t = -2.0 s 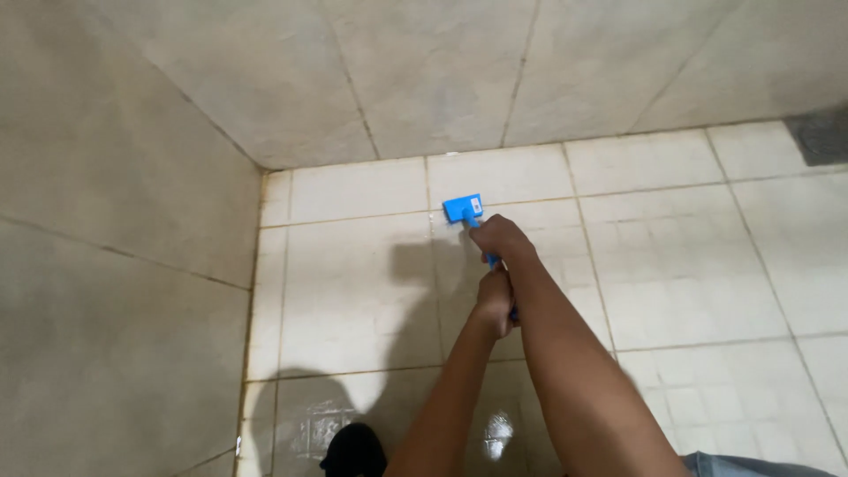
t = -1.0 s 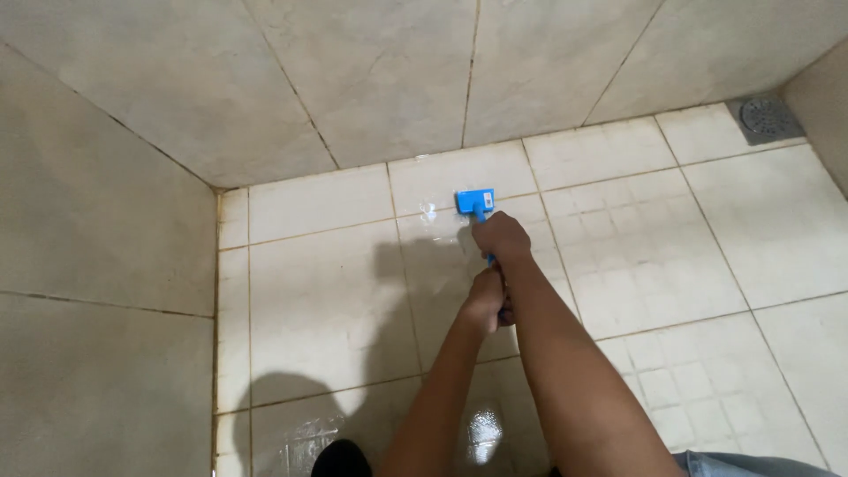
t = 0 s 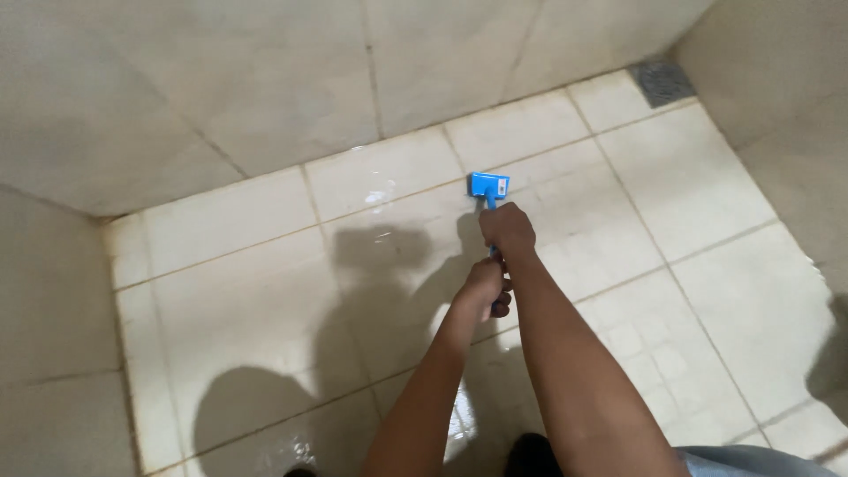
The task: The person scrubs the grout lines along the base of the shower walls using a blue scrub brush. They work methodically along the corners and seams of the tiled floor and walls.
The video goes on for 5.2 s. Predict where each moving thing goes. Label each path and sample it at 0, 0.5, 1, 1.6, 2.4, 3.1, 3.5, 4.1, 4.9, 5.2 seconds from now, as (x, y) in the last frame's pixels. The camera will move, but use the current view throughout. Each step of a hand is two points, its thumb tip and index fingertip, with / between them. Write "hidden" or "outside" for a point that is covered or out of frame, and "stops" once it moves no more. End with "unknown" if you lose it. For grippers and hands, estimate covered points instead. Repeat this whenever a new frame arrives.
blue long-handled scrub brush: (489, 187) (460, 179) (525, 188) (464, 173) (525, 182) (519, 176) (559, 187) (467, 171) (545, 192) (491, 169)
left hand: (498, 252)/(510, 271) (473, 245)/(480, 266) (532, 259)/(539, 276) (457, 239)/(464, 262) (515, 245)/(518, 271) (514, 238)/(516, 266) (545, 250)/(551, 275) (460, 235)/(472, 259) (530, 256)/(537, 280) (476, 245)/(484, 242)
right hand: (489, 216)/(488, 232) (461, 205)/(470, 215) (523, 218)/(523, 235) (456, 201)/(466, 211) (513, 224)/(515, 230) (512, 209)/(507, 226) (544, 220)/(538, 234) (460, 201)/(457, 219) (524, 225)/(520, 231) (462, 218)/(466, 218)

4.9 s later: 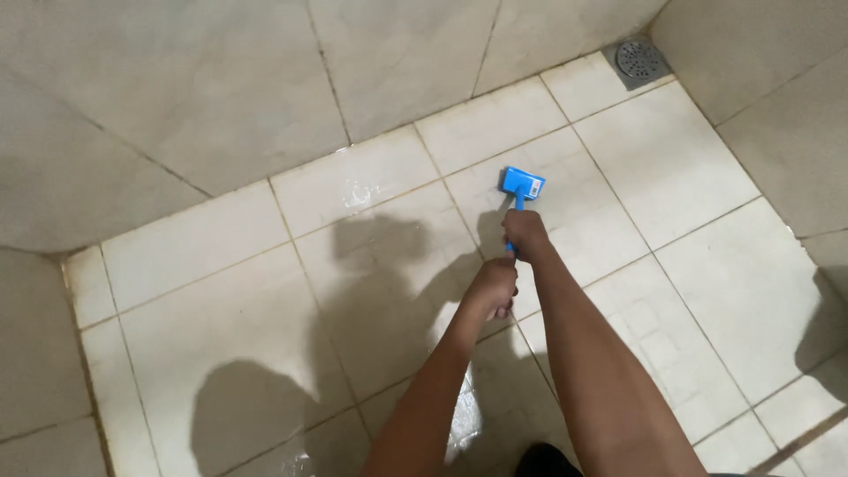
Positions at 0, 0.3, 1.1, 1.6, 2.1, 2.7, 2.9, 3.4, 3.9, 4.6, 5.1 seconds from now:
blue long-handled scrub brush: (522, 184) (466, 165) (459, 160) (574, 190) (542, 176) (542, 175) (575, 185) (578, 183) (535, 168) (637, 208) (541, 162)
left hand: (510, 252)/(519, 277) (454, 246)/(463, 242) (441, 217)/(446, 247) (556, 255)/(564, 276) (539, 239)/(548, 265) (546, 238)/(553, 266) (574, 261)/(580, 273) (569, 251)/(574, 275) (532, 232)/(545, 260) (630, 268)/(623, 298) (547, 226)/(555, 261)
right hand: (504, 219)/(501, 225) (441, 216)/(445, 216) (439, 206)/(441, 207) (543, 237)/(546, 237) (524, 209)/(520, 224) (523, 212)/(520, 219) (555, 220)/(553, 229) (557, 214)/(548, 230) (521, 200)/(515, 215) (615, 236)/(615, 252) (531, 195)/(532, 214)

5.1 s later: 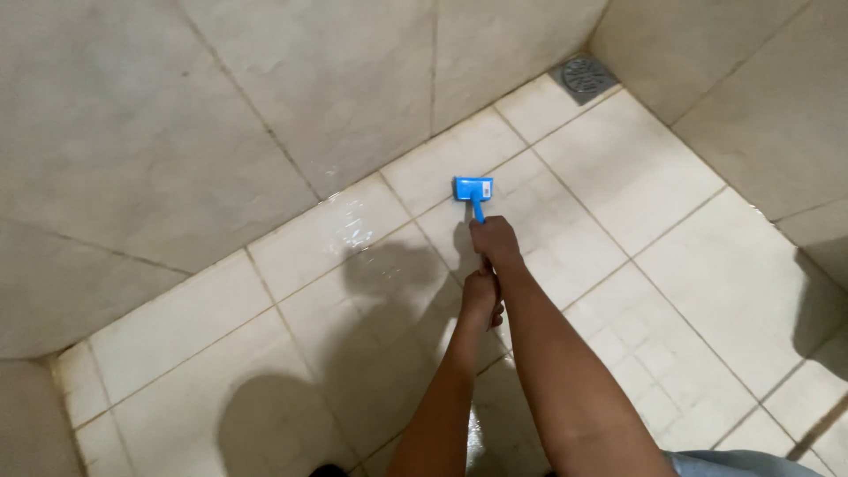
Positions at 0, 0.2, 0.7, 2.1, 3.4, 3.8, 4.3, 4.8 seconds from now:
blue long-handled scrub brush: (473, 189) (472, 189) (514, 214) (482, 182) (483, 158) (485, 165) (493, 170) (500, 150)
left hand: (485, 253)/(498, 287) (489, 253)/(508, 282) (562, 292)/(569, 313) (486, 248)/(496, 281) (494, 219)/(508, 255) (498, 236)/(512, 266) (509, 240)/(522, 268) (507, 222)/(522, 251)
right hand: (473, 221)/(478, 238) (475, 220)/(482, 236) (523, 243)/(530, 264) (472, 228)/(473, 237) (489, 201)/(491, 211) (490, 205)/(491, 218) (494, 211)/(497, 223) (499, 193)/(500, 208)

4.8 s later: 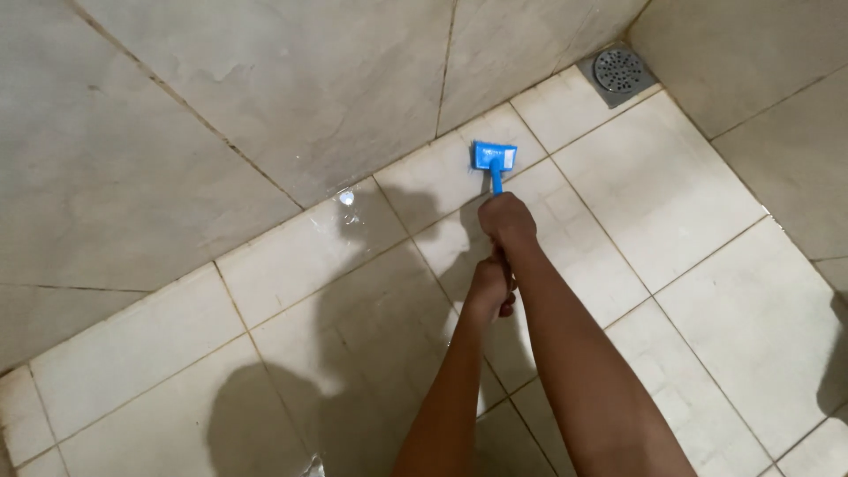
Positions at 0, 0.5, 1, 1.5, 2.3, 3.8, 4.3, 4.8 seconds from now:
blue long-handled scrub brush: (494, 158) (497, 170) (502, 182) (535, 173) (509, 181) (519, 180) (528, 189) (599, 180)
left hand: (497, 241)/(510, 274) (497, 245)/(509, 287) (507, 256)/(517, 295) (533, 252)/(542, 287) (500, 257)/(500, 295) (515, 260)/(520, 296) (525, 267)/(529, 302) (584, 262)/(589, 298)
right hand: (490, 204)/(491, 219) (491, 211)/(495, 223) (498, 225)/(498, 237) (527, 217)/(523, 236) (500, 224)/(499, 236) (510, 222)/(510, 237) (518, 229)/(519, 243) (582, 223)/(577, 239)

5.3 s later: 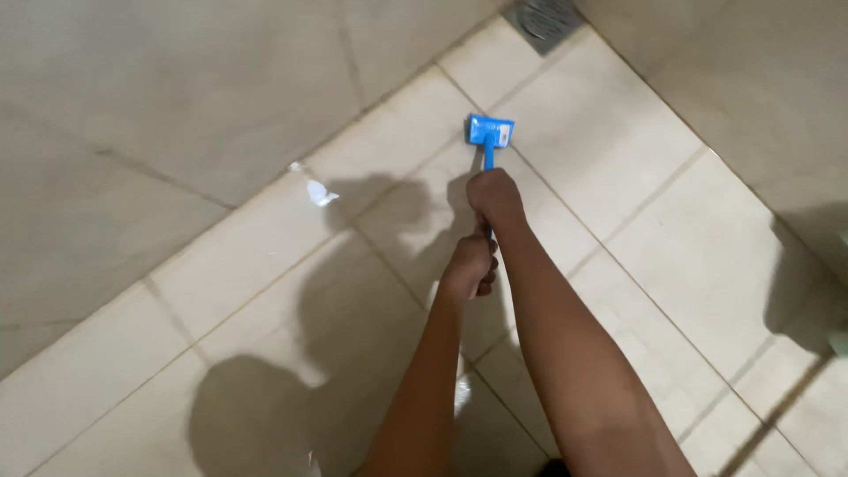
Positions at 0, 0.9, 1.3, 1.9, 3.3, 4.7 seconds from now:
blue long-handled scrub brush: (490, 133) (565, 168) (550, 166) (426, 150) (495, 158) (477, 156)
left hand: (480, 221)/(491, 253) (553, 244)/(550, 289) (531, 239)/(519, 279) (437, 236)/(449, 265) (490, 247)/(485, 279) (472, 232)/(482, 275)
right hand: (479, 180)/(480, 196) (552, 211)/(549, 227) (530, 208)/(530, 220) (431, 193)/(436, 206) (488, 204)/(489, 219) (472, 200)/(477, 210)

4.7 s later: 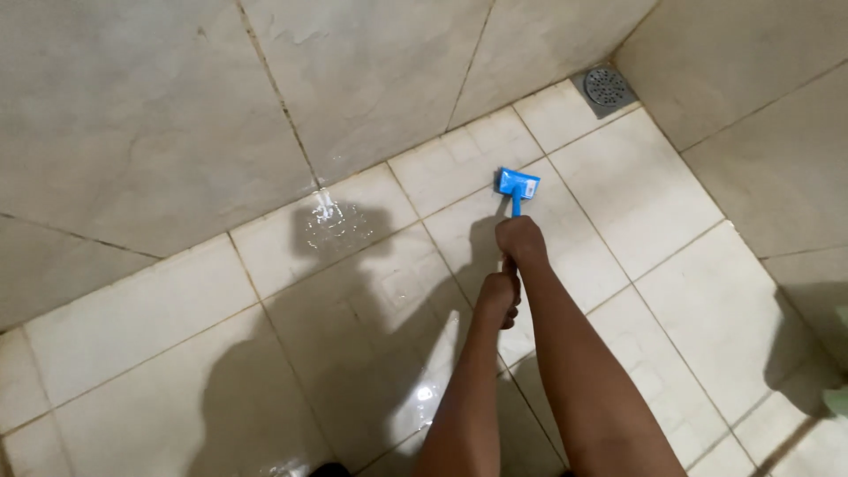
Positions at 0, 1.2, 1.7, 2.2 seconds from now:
blue long-handled scrub brush: (518, 186) (443, 195) (542, 217) (537, 211)
left hand: (508, 252)/(514, 292) (476, 298)/(484, 302) (534, 308)/(541, 323) (531, 299)/(538, 325)
right hand: (505, 225)/(507, 236) (448, 241)/(453, 244) (527, 255)/(527, 263) (520, 254)/(520, 260)

